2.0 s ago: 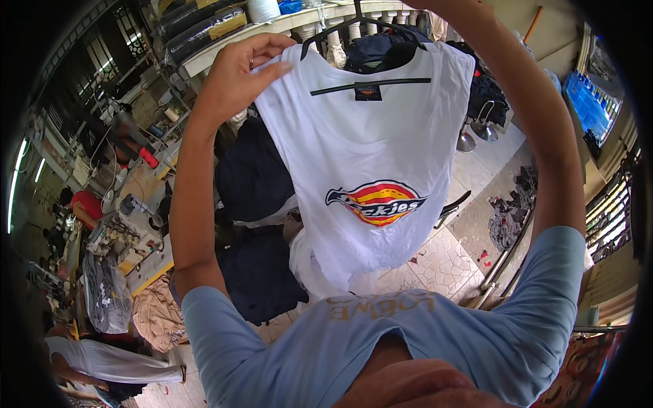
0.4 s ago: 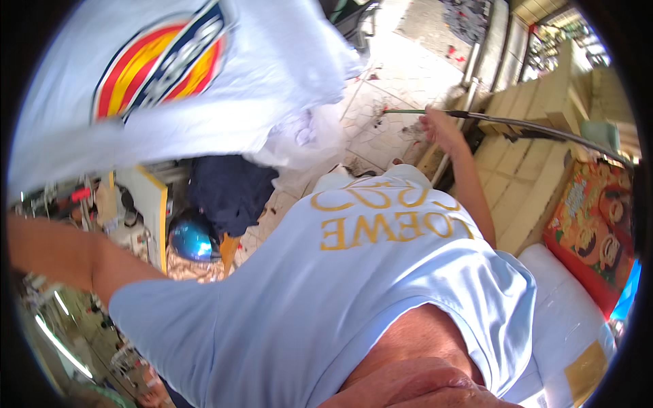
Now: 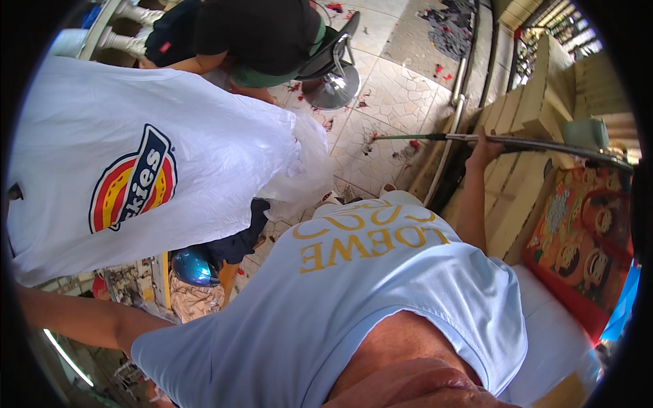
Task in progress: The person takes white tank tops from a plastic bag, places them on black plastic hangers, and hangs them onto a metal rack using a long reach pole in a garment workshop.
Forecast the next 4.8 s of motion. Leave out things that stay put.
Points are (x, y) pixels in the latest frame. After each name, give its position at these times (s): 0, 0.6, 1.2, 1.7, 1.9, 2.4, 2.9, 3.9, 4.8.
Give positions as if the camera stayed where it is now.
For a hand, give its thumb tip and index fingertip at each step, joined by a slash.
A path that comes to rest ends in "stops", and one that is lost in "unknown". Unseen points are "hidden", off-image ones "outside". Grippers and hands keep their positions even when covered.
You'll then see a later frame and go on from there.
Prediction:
white Dickies tank top: hidden (128, 192) (94, 203) (97, 239) (105, 260) (96, 291) hidden hidden hidden
long metal reach pole with green handle: (500, 141) outside (85, 141) (96, 204) (100, 220) (77, 242) (63, 259) (53, 312) (53, 332)
right hand: (480, 126)/(498, 130) (346, 85)/(344, 77) (266, 119)/(270, 126) (263, 132)/(272, 141) (256, 141)/(266, 150) (217, 157)/(228, 164) (103, 225)/(90, 232) (94, 281)/(97, 287) (57, 332)/(58, 336)

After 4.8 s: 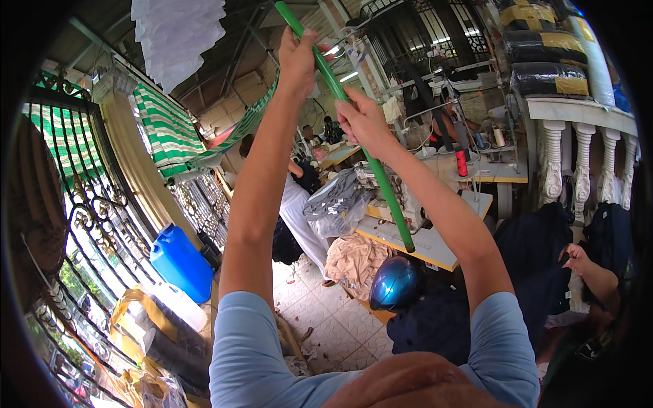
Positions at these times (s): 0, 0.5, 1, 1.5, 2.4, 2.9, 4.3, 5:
long metal reach pole with green handle: (335, 87) (335, 101) (345, 98) (347, 92) (364, 124) (411, 250) hidden hidden
left hand: (311, 32)/(306, 27) (298, 23)/(291, 11) outside (294, 7)/outside (299, 8)/outside unknown
right hand: (337, 106)/(332, 104) (314, 76)/(311, 78) (301, 44)/(298, 46) (298, 29)/(297, 36) (305, 38)/(300, 41) (399, 280)/(391, 265) unknown

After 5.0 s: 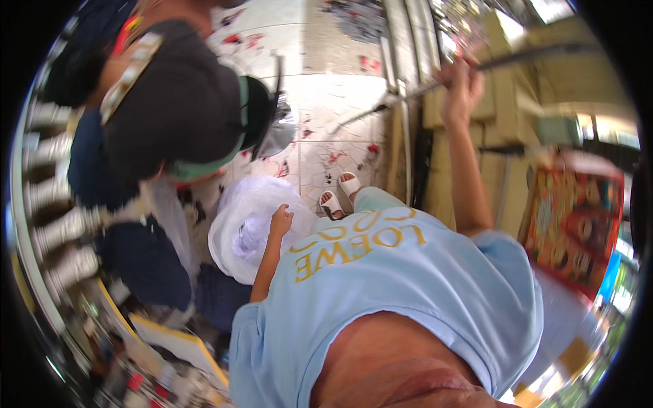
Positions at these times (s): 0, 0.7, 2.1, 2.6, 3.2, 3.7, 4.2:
long metal reach pole with green handle: (454, 73) (389, 25) (464, 155) (382, 148) hidden hidden hidden
translucent white plastic bag: (257, 230) (257, 230) (257, 230) (257, 230) (250, 236) (228, 235) (228, 227)
left hand: (293, 213)/(289, 204) (282, 168)/(276, 160) (296, 199)/(292, 195) (306, 224)/(294, 229) (259, 249)/(261, 246) (222, 261)/(228, 257) (241, 190)/(244, 199)
right hand: (465, 68)/(459, 61) (387, 14)/(387, 21) (500, 134)/(498, 137) (410, 158)/(411, 152) (260, 207)/(256, 190) (260, 202)/(252, 187) (381, 66)/(382, 68)

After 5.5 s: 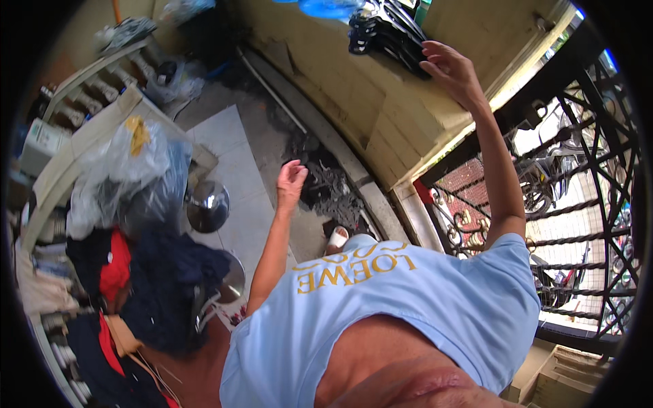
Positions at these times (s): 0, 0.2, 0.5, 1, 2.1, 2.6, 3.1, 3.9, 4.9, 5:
bunch of black plastic hangers: (388, 39) (388, 39) (388, 39) (391, 42) (408, 32) (348, 53) (340, 52) (347, 60) (343, 71) (344, 74)
left hand: (305, 173)/(298, 163) (336, 107)/(323, 93) (369, 59)/(339, 31) (380, 60)/(362, 36) (355, 49)/(351, 19) (326, 50)/(367, 34) (326, 55)/(342, 47) (332, 59)/(353, 53) (321, 66)/(351, 65) (322, 71)/(352, 72)
right hand: (424, 66)/(425, 46) (393, 46)/(400, 20) (394, 48)/(403, 24) (399, 57)/(405, 38) (392, 63)/(398, 42) (345, 94)/(347, 75) (338, 70)/(350, 57) (350, 76)/(355, 67) (333, 94)/(350, 87) (331, 95)/(352, 88)

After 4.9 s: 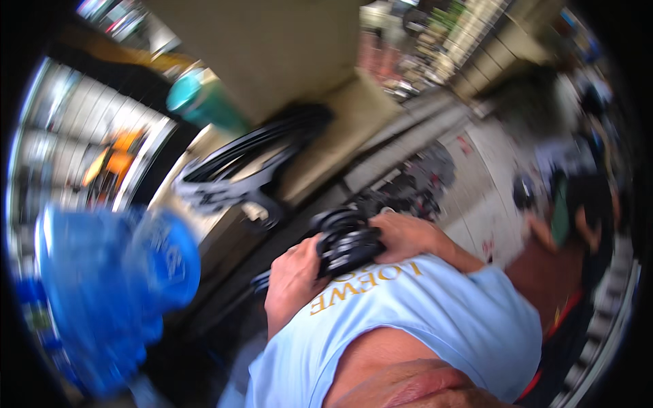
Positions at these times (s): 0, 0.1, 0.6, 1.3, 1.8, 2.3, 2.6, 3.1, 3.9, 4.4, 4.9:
bunch of black plastic hangers: (337, 247) (346, 245) (471, 218) (532, 175) (567, 114) (540, 47) (535, 47) (536, 42) (536, 42) hidden hidden
left hand: (326, 276)/(324, 236) (329, 273)/(332, 233) (450, 241)/(461, 208) (520, 178)/(526, 178) (560, 112)/(566, 108) (542, 55)/(543, 46) (537, 54)/(538, 45) (543, 52)/(543, 42) (584, 127)/(584, 128) (572, 171)/(571, 174) (566, 167)/(568, 171)
right hand: (377, 256)/(354, 233) (383, 259)/(359, 232) (484, 244)/(478, 226) (542, 187)/(545, 171) (577, 160)/(586, 154) (567, 140)/(569, 134) (566, 130)/(567, 125) (569, 119)/(568, 114) (584, 146)/(583, 146) (580, 152)/(579, 153) (579, 157)/(578, 158)

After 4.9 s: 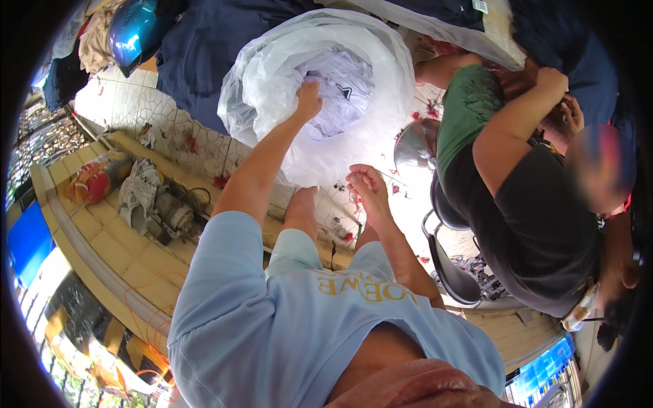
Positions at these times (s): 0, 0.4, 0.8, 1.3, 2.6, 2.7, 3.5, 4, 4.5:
white Dickies tank top: (335, 92) (326, 81) (265, 102) outside (109, 403) (106, 401) (77, 242) (95, 374) (120, 363)
left hand: (319, 103)/(319, 87) (320, 74)/(320, 66) (311, 86)/(306, 85) unknown
right hand: (353, 179)/(351, 171) (356, 175)/(356, 168) (355, 109)/(364, 83) unknown

